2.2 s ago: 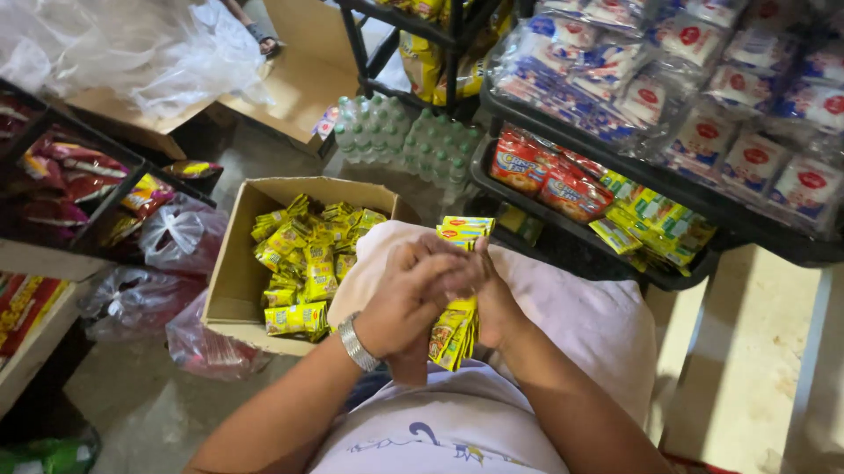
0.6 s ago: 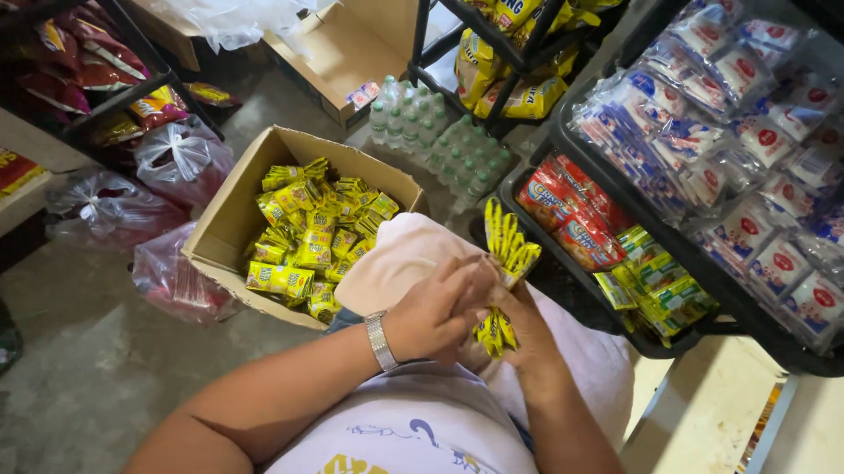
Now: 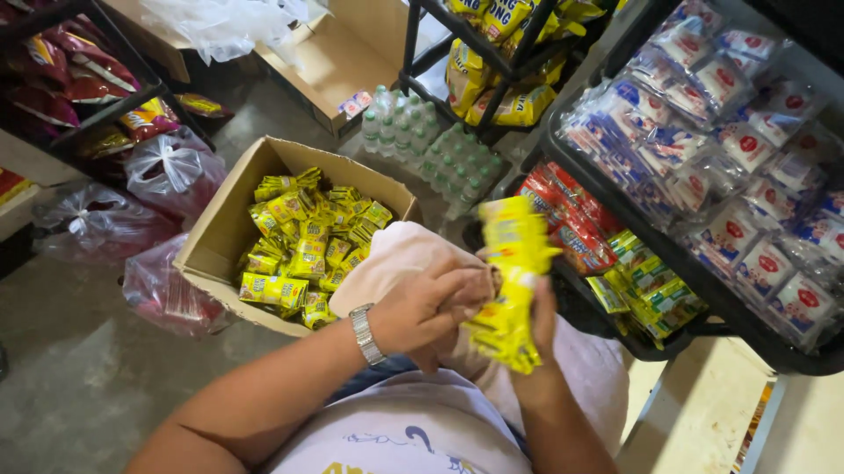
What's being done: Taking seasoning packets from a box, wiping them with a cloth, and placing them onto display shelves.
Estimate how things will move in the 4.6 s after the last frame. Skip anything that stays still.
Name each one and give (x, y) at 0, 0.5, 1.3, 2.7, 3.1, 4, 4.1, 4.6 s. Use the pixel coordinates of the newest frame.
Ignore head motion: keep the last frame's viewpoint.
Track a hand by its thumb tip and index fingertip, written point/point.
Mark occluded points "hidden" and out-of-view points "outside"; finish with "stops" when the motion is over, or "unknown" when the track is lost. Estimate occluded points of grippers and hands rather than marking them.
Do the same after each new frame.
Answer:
bunch of yellow Magic Sarap seasoning packets: (513, 283) (526, 280) (482, 330) (496, 279) (473, 301) (522, 306) (530, 304) (496, 288)
brown wiping cloth: (451, 323) (434, 343) (420, 334) stops
left hand: (469, 313)/(488, 278) (420, 360)/(444, 329) (416, 270)/(436, 243) (470, 309)/(452, 218) (464, 317)/(453, 217) (486, 357)/(503, 292) (488, 363)/(503, 293) (478, 338)/(489, 281)
right hand: (555, 275)/(510, 250) (500, 310)/(514, 272) (489, 346)/(464, 309) (497, 287)/(530, 253) (465, 312)/(489, 270) (515, 301)/(559, 268) (524, 299)/(568, 271) (551, 259)/(522, 249)

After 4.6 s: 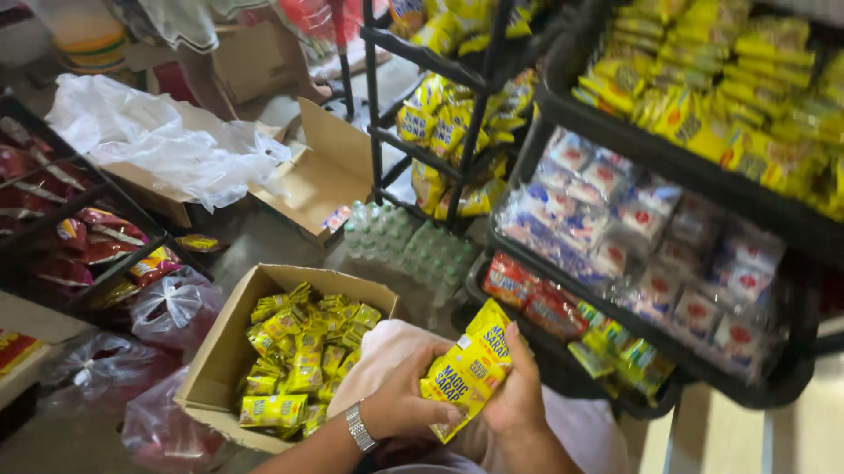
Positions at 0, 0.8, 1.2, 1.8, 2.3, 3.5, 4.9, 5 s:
bunch of yellow Magic Sarap seasoning packets: (470, 369) (473, 352) (481, 357) (478, 342) (625, 262) (785, 101) (745, 74) (746, 72)
left hand: (455, 421)/(461, 363) (454, 403)/(457, 356) (464, 402)/(462, 358) (463, 398)/(462, 345) (432, 379)/(444, 354) (434, 394)/(445, 382) (425, 391)/(434, 377) (426, 389)/(434, 376)
right hand: (516, 332)/(490, 327) (482, 345)/(500, 309) (503, 327)/(501, 310) (469, 361)/(481, 335) (615, 298)/(648, 265) (775, 155)/(815, 66) (667, 139)/(691, 97) (665, 137)/(689, 94)

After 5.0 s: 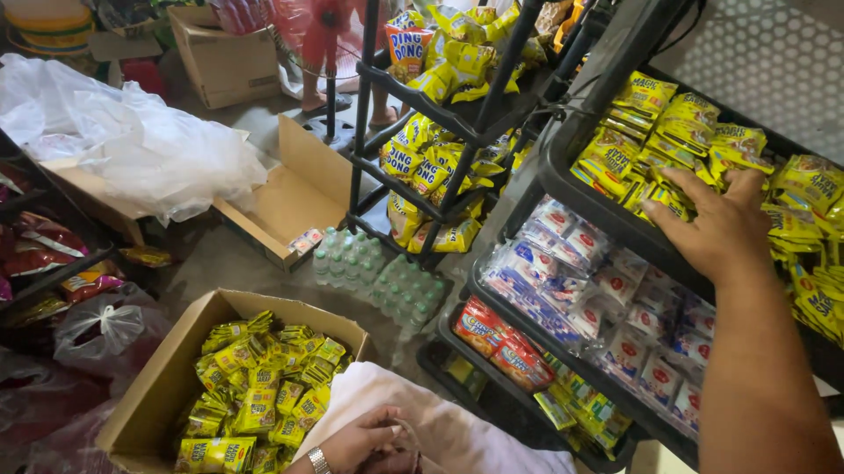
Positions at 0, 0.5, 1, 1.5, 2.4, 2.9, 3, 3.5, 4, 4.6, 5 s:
bunch of yellow Magic Sarap seasoning packets: (725, 165) (727, 163) (726, 162) (732, 163) (737, 164) (742, 159) (742, 159) hidden hidden hidden hidden
left hand: (395, 432)/(405, 418) (390, 433)/(399, 419) (391, 437)/(400, 425) (392, 434)/(398, 429) (390, 439)/(401, 424) (389, 438)/(400, 422) (391, 438)/(401, 423) (405, 454)/(410, 437) (424, 469)/(429, 442) (343, 386)/(352, 373) (292, 378)/(293, 368)
right hand: (651, 210)/(673, 174) (648, 210)/(670, 173) (642, 211)/(663, 174) (646, 211)/(668, 174) (648, 210)/(673, 172) (647, 206)/(673, 168) (648, 206)/(672, 168) (519, 319)/(524, 310) (368, 407)/(361, 389) (371, 406)/(368, 386) (364, 408)/(364, 384)

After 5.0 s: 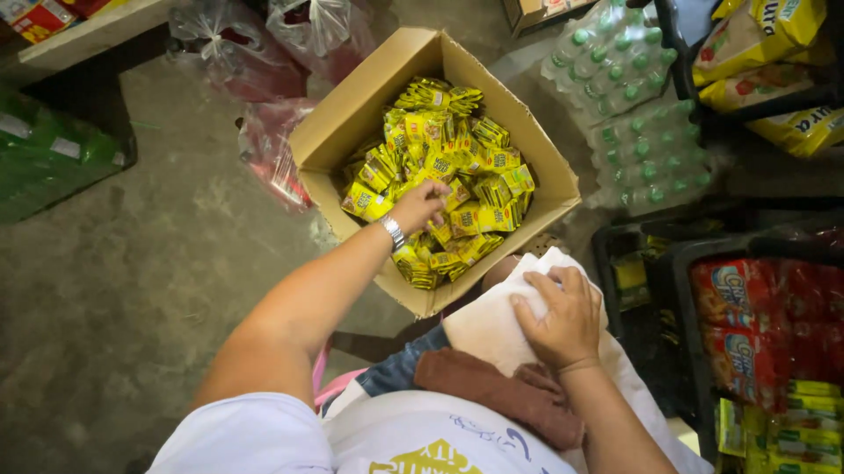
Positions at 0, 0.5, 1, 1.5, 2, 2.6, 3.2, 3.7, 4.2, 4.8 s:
bunch of yellow Magic Sarap seasoning packets: (426, 138) (450, 130) (415, 126) (411, 141) (474, 168) (671, 423) outside (668, 463) outside outside
brown wiping cloth: (498, 392) (498, 392) (498, 392) (498, 392) (498, 392) (498, 392) (498, 381) (539, 420) (529, 416) (535, 411)
left hand: (444, 201)/(448, 190) (433, 145)/(443, 119) (411, 158)/(411, 155) (398, 159)/(404, 159) (432, 173)/(442, 174) (604, 470)/(587, 455) (489, 438)/(539, 441) (581, 429)/(626, 435) (594, 406)/(638, 412) (586, 400)/(635, 402)
right hand: (511, 304)/(524, 277) (511, 294)/(523, 268) (507, 293)/(520, 266) (505, 290)/(518, 267) (495, 286)/(506, 268) (634, 350)/(598, 317) (701, 453)/(703, 386) (626, 365)/(618, 347) (534, 393)/(555, 376) (506, 375)/(537, 352)

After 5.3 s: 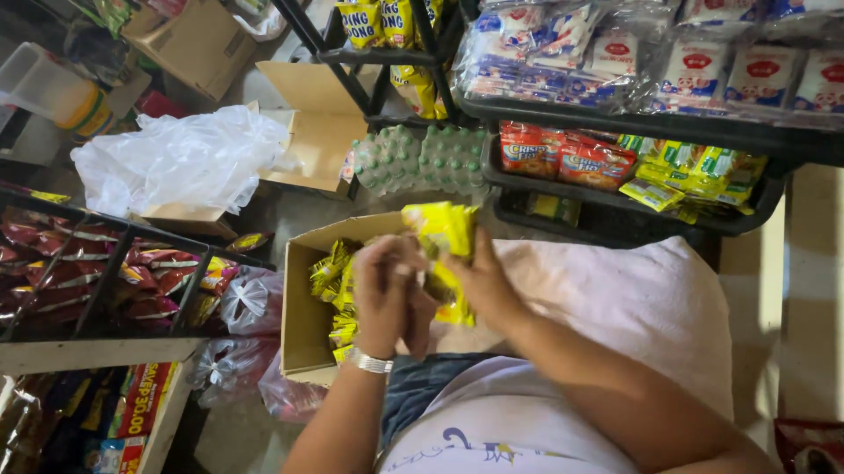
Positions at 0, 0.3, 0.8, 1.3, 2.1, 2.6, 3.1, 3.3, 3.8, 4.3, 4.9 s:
bunch of yellow Magic Sarap seasoning packets: (446, 258) (468, 241) (442, 262) (442, 297) (509, 212) (424, 283) (433, 292) (435, 298) (436, 306) (401, 282) (401, 284)
brown wiping cloth: (409, 292) (442, 285) (423, 308) (409, 297) (439, 370) (429, 371) stops
left hand: (406, 266)/(398, 243) (453, 284)/(458, 262) (405, 277)/(402, 263) (421, 271)/(423, 257) (446, 353)/(469, 328) (421, 316)/(411, 274) (453, 331)/(416, 256) (450, 335)/(418, 268) (457, 337)/(417, 274) (400, 284)/(375, 252) (412, 293)/(377, 264)
right hand: (434, 253)/(454, 224) (468, 239)/(477, 225) (442, 255)/(463, 217) (441, 273)/(435, 249) (545, 217)/(497, 188) (458, 307)/(438, 238) (438, 360)/(425, 235) (434, 341)/(424, 264) (436, 337)/(422, 281) (431, 352)/(427, 259) (424, 355)/(424, 262)

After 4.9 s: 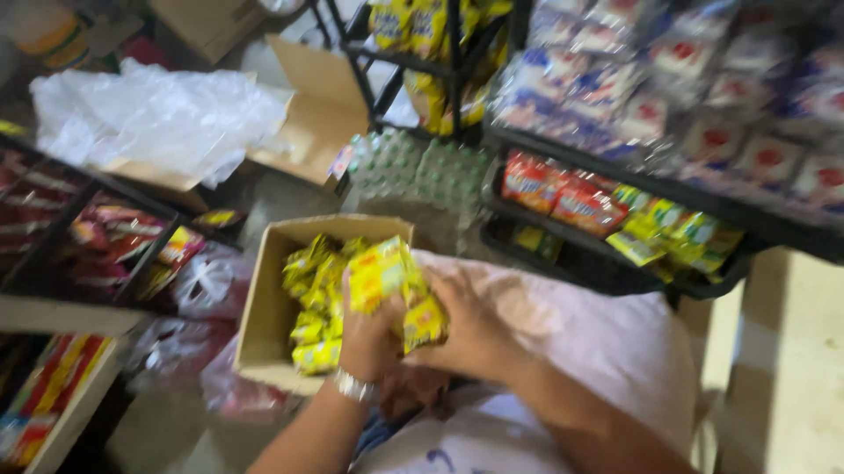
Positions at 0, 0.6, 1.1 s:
bunch of yellow Magic Sarap seasoning packets: (397, 292) (449, 311) (471, 279)
left hand: (408, 304)/(375, 267) (463, 357)/(435, 270) (461, 290)/(465, 272)
right hand: (408, 369)/(424, 275) (432, 334)/(453, 265) (449, 322)/(467, 238)

